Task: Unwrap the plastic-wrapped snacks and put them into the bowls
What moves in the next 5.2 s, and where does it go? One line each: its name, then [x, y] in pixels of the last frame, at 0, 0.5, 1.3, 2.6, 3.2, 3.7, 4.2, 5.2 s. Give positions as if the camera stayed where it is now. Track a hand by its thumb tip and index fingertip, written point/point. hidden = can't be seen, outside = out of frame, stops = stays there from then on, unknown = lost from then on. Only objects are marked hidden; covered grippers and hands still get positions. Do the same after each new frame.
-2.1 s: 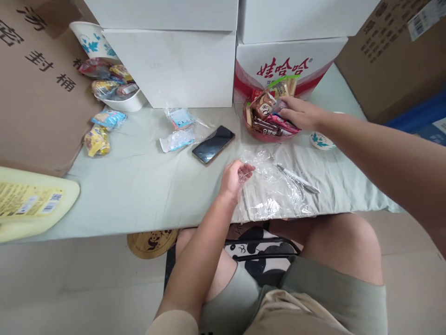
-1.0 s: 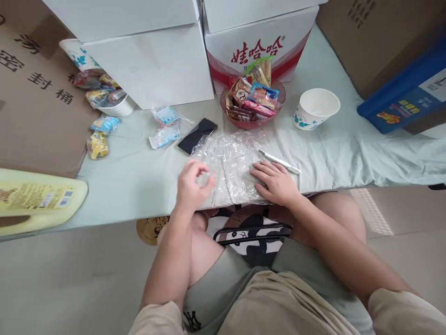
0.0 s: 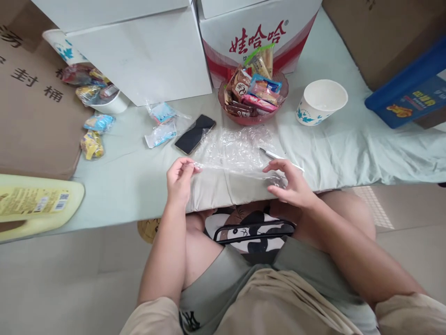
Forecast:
clear plastic wrap sheet: [233, 158] [234, 165] [241, 169] [243, 182] [253, 166] [248, 185] [247, 177] [250, 177]
left hand: [194, 163]/[193, 165] [196, 160]/[191, 162] [205, 165]/[200, 159] [224, 171]/[228, 159] [244, 170]/[243, 166] [231, 171]/[232, 175] [230, 175]/[226, 164] [232, 171]/[235, 170]
right hand: [265, 183]/[267, 168] [274, 167]/[272, 171] [280, 163]/[278, 148] [258, 187]/[257, 168] [256, 174]/[254, 169] [267, 178]/[260, 184] [268, 180]/[260, 164] [269, 169]/[264, 169]

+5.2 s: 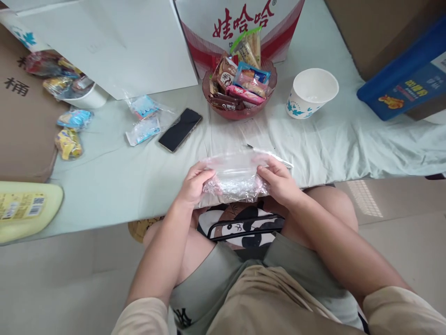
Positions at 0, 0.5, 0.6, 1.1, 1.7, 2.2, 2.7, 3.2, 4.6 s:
clear plastic wrap sheet: [236, 177] [236, 168] [238, 167] [234, 166] [237, 181] [321, 109] hidden hidden hidden
left hand: [217, 171]/[221, 169] [218, 169]/[212, 159] [218, 166]/[210, 165] [236, 187]/[232, 166] [237, 179]/[234, 186] [234, 173]/[235, 174] [230, 175]/[230, 177] [220, 180]/[221, 183] [217, 187]/[219, 191]
right hand: [255, 168]/[251, 168] [252, 171]/[259, 156] [256, 168]/[262, 165] [247, 184]/[253, 183] [241, 185]/[242, 170] [319, 119]/[338, 122] unknown

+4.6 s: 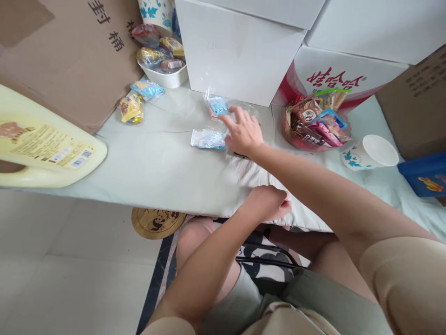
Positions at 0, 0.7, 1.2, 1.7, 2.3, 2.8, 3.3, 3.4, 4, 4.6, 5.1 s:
clear plastic wrap sheet: [219, 104] [216, 105] [207, 92] [235, 96] [283, 189] [279, 193] [281, 185] [282, 184] [279, 195] stops
light blue snack packet: [217, 107] [216, 108] [210, 100] [238, 115] [283, 191] [280, 194] [282, 186] [282, 185] [280, 196] stops
left hand: [284, 202]/[280, 206] [290, 200]/[288, 207] [294, 203]/[295, 206] [284, 193]/[281, 199] [286, 183]/[286, 189] [291, 198]/[296, 187] [291, 186]/[289, 187] [292, 187]/[290, 187] [292, 193]/[278, 169] [301, 197]/[286, 177] [296, 197]/[284, 180]
right hand: [228, 136]/[219, 117] [215, 102]/[214, 99] [209, 114]/[207, 102] [241, 119]/[233, 116] [290, 203]/[287, 194] [294, 191]/[295, 176] [296, 192]/[289, 184] [298, 191]/[289, 186] [308, 193]/[299, 194] [303, 197]/[296, 194] [300, 200]/[292, 196]

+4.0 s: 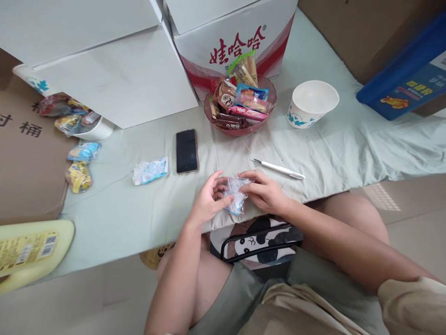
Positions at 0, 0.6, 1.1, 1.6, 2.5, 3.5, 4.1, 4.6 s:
clear plastic wrap sheet: [236, 195] [236, 196] [236, 198] [234, 198] [235, 199] [218, 178] [218, 176] [223, 190]
light blue snack packet: [236, 197] [236, 197] [236, 199] [235, 199] [235, 200] [219, 179] [219, 178] [224, 193]
white craft knife: [279, 168] [279, 168] [279, 168] [279, 168] [279, 168] [251, 186] [248, 187] [263, 167]
left hand: [233, 196]/[223, 172] [238, 199]/[230, 178] [238, 198]/[231, 181] [237, 197]/[232, 181] [235, 196]/[233, 182] [217, 179]/[205, 178] [213, 177]/[200, 176] [211, 185]/[203, 178]
right hand: [247, 189]/[239, 194] [249, 193]/[238, 195] [251, 195]/[239, 196] [251, 195]/[238, 195] [251, 198]/[237, 196] [251, 187]/[243, 188] [248, 184]/[249, 188] [266, 168]/[262, 166]

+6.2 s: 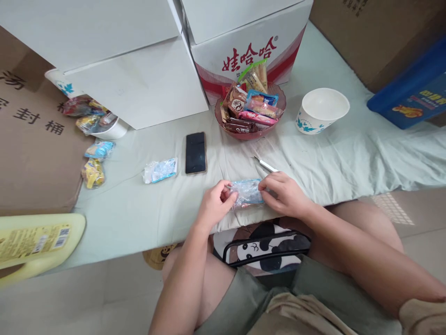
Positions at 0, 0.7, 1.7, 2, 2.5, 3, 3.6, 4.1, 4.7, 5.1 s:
clear plastic wrap sheet: [245, 193] [245, 194] [243, 189] [251, 199] [244, 196] [236, 191] [239, 175] [243, 184] [241, 179] [232, 180]
light blue snack packet: [247, 193] [246, 194] [249, 189] [250, 194] [247, 194] [247, 193] [251, 185] [256, 189] [257, 188] [263, 182]
left hand: [236, 194]/[233, 188] [236, 195]/[234, 193] [221, 184]/[220, 188] [237, 199]/[239, 188] [238, 195]/[236, 181] [218, 185]/[214, 188] [209, 183]/[207, 198] [203, 178]/[205, 190] [201, 178]/[201, 182] [186, 185]/[184, 189]
right hand: [263, 190]/[260, 193] [261, 193]/[258, 196] [273, 193]/[267, 200] [260, 198]/[253, 198] [263, 206]/[256, 209] [259, 197]/[251, 197] [260, 185]/[247, 179] [256, 190]/[252, 172] [258, 189]/[254, 180] [262, 181]/[265, 169]

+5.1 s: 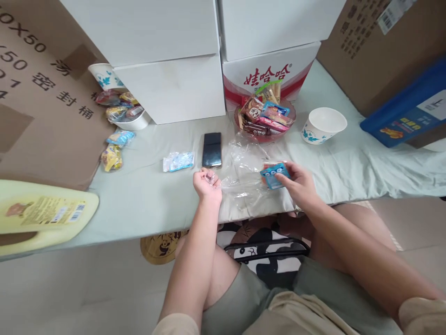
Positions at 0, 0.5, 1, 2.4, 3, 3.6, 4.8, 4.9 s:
clear plastic wrap sheet: [247, 172] [245, 177] [245, 181] [252, 180] [247, 177] [247, 183] [250, 190] [250, 190]
light blue snack packet: [275, 176] [296, 110] [245, 113] hidden hidden hidden hidden hidden
left hand: [207, 172]/[203, 176] [213, 170]/[210, 175] [217, 168]/[213, 173] [245, 178]/[231, 158] [237, 181]/[226, 163] [214, 179]/[208, 166] [222, 177]/[221, 180] [223, 178]/[220, 182]
right hand: [274, 174]/[276, 166] [292, 105]/[300, 101] [240, 115]/[246, 100] [262, 193]/[256, 181] [262, 194]/[257, 183] [269, 193]/[260, 183] [280, 176]/[277, 179] [281, 177]/[277, 180]

